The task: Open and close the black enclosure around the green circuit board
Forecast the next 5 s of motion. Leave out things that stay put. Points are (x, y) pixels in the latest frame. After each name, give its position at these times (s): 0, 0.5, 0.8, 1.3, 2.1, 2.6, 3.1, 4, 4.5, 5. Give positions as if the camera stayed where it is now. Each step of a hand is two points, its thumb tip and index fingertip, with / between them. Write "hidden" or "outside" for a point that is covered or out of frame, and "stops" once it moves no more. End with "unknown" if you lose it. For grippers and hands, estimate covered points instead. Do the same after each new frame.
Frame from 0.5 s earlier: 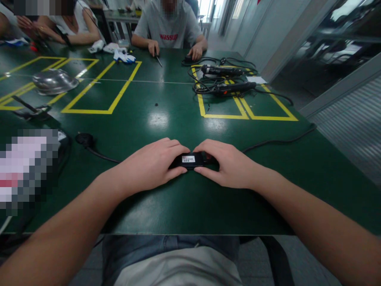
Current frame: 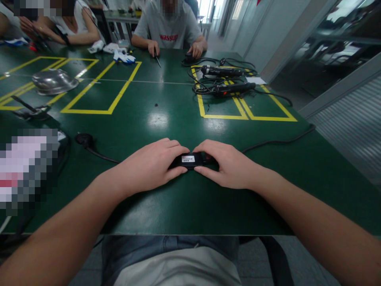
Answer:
black enclosure lid with white label: (188, 159) (188, 159) (188, 159) (188, 159) (187, 160) (188, 160) (188, 147) (178, 144) stops
left hand: (183, 169)/(187, 159) (182, 169)/(186, 160) (182, 169)/(187, 160) (183, 169)/(187, 160) (182, 170)/(185, 160) (182, 171)/(185, 160) (186, 158)/(186, 148) (176, 166)/(169, 167) (170, 164)/(169, 167) (171, 164)/(168, 168)
right hand: (196, 168)/(192, 159) (195, 169)/(193, 159) (195, 169)/(193, 159) (195, 169)/(193, 159) (196, 170)/(193, 158) (195, 170)/(193, 158) (196, 170)/(194, 150) (201, 163)/(202, 163) (204, 161)/(204, 163) (203, 163)/(207, 164)

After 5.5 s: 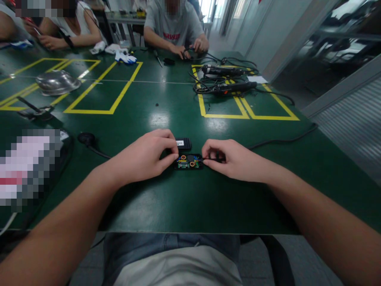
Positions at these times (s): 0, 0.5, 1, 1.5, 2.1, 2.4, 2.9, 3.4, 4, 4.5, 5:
black enclosure lid with white label: (178, 144) (177, 145) (186, 153) (188, 158) stops
left hand: (177, 154)/(175, 159) (174, 149)/(182, 146) (182, 160)/(193, 154) (185, 166)/(192, 162) stops
right hand: (202, 162)/(204, 162) (200, 160)/(203, 163) (200, 170)/(197, 148) (196, 169)/(195, 158) stops

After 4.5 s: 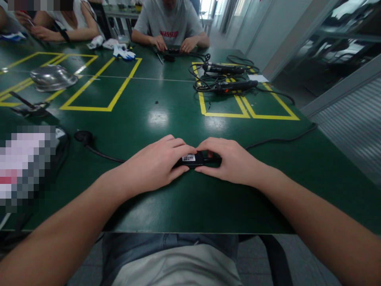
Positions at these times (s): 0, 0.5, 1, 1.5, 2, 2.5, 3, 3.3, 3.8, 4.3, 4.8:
black enclosure lid with white label: (189, 158) (188, 157) (188, 157) (188, 158) (188, 158) (174, 140) stops
left hand: (186, 166)/(194, 160) (186, 166)/(194, 159) (187, 167)/(194, 160) (187, 166)/(194, 159) (187, 166)/(195, 149) (172, 146)/(174, 138) (174, 161)/(171, 164) (175, 163)/(172, 166) (170, 163)/(172, 165) (170, 160)/(170, 167) (173, 148)/(183, 142)
right hand: (196, 168)/(195, 157) (196, 168)/(195, 156) (196, 168)/(195, 157) (196, 167)/(194, 157) (196, 167)/(195, 157) (201, 163)/(204, 157) (203, 162)/(203, 163) (201, 164)/(202, 162) (206, 161)/(205, 162) (206, 162)/(210, 165) (206, 163)/(207, 164)

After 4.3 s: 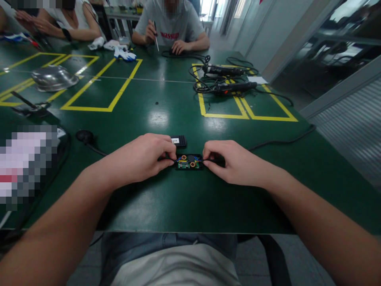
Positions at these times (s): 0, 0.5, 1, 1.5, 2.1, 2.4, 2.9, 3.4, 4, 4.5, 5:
black enclosure lid with white label: (174, 141) (173, 142) (187, 159) (189, 159) (189, 159) (189, 159) (189, 159) (189, 159) (189, 159) (177, 140) (178, 144)
left hand: (169, 161)/(170, 167) (173, 148)/(182, 143) (182, 165)/(195, 156) (185, 169)/(198, 160) (185, 169)/(197, 160) (186, 169)/(196, 161) (185, 169)/(196, 161) (185, 169)/(196, 161) (185, 169)/(196, 161) (176, 148)/(176, 142) (177, 153)/(174, 153)
right hand: (206, 162)/(209, 166) (205, 163)/(207, 164) (206, 168)/(195, 148) (197, 169)/(195, 159) (197, 169)/(196, 160) (197, 169)/(196, 160) (196, 170)/(196, 160) (197, 170)/(197, 160) (197, 169)/(196, 160) (201, 163)/(203, 152) (203, 163)/(204, 163)

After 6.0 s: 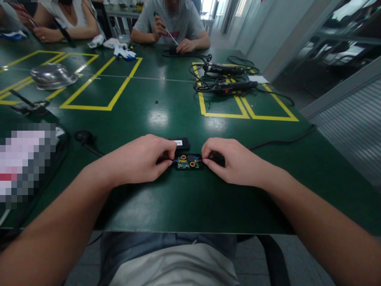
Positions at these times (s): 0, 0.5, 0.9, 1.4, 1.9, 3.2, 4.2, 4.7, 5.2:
black enclosure lid with white label: (177, 143) (178, 143) (181, 143) (190, 158) (190, 159) (180, 143) (180, 143) (179, 142) (190, 159)
left hand: (169, 162)/(167, 167) (174, 152)/(177, 152) (175, 150)/(179, 139) (184, 166)/(191, 159) (183, 168)/(191, 159) (175, 147)/(176, 147) (169, 162)/(169, 166) (176, 147)/(183, 142) (183, 166)/(191, 158)
right hand: (205, 161)/(206, 164) (206, 162)/(206, 163) (208, 164)/(207, 158) (198, 169)/(196, 158) (198, 169)/(195, 158) (205, 163)/(205, 159) (207, 163)/(209, 165) (208, 164)/(201, 152) (198, 171)/(197, 159)

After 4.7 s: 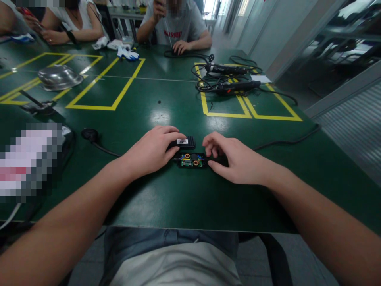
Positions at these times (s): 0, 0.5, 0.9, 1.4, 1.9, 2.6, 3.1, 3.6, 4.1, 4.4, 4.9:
black enclosure lid with white label: (182, 141) (192, 158) (192, 158) hidden hidden hidden hidden (196, 160) (176, 144) (172, 143) (171, 140)
left hand: (178, 146)/(185, 141) (185, 165)/(194, 157) (196, 168)/(200, 141) (203, 172)/(208, 157) (199, 176)/(199, 172) (194, 176)/(194, 173) (195, 175)/(199, 170) (194, 169)/(206, 159) (179, 150)/(183, 144) (174, 149)/(179, 144) (178, 163)/(175, 169)
right hand: (210, 163)/(204, 152) (200, 169)/(200, 158) (198, 172)/(196, 132) (204, 172)/(192, 134) (182, 190)/(172, 151) (179, 189)/(172, 152) (177, 185)/(173, 151) (183, 175)/(183, 136) (192, 157)/(192, 139) (195, 170)/(197, 162) (198, 169)/(201, 165)

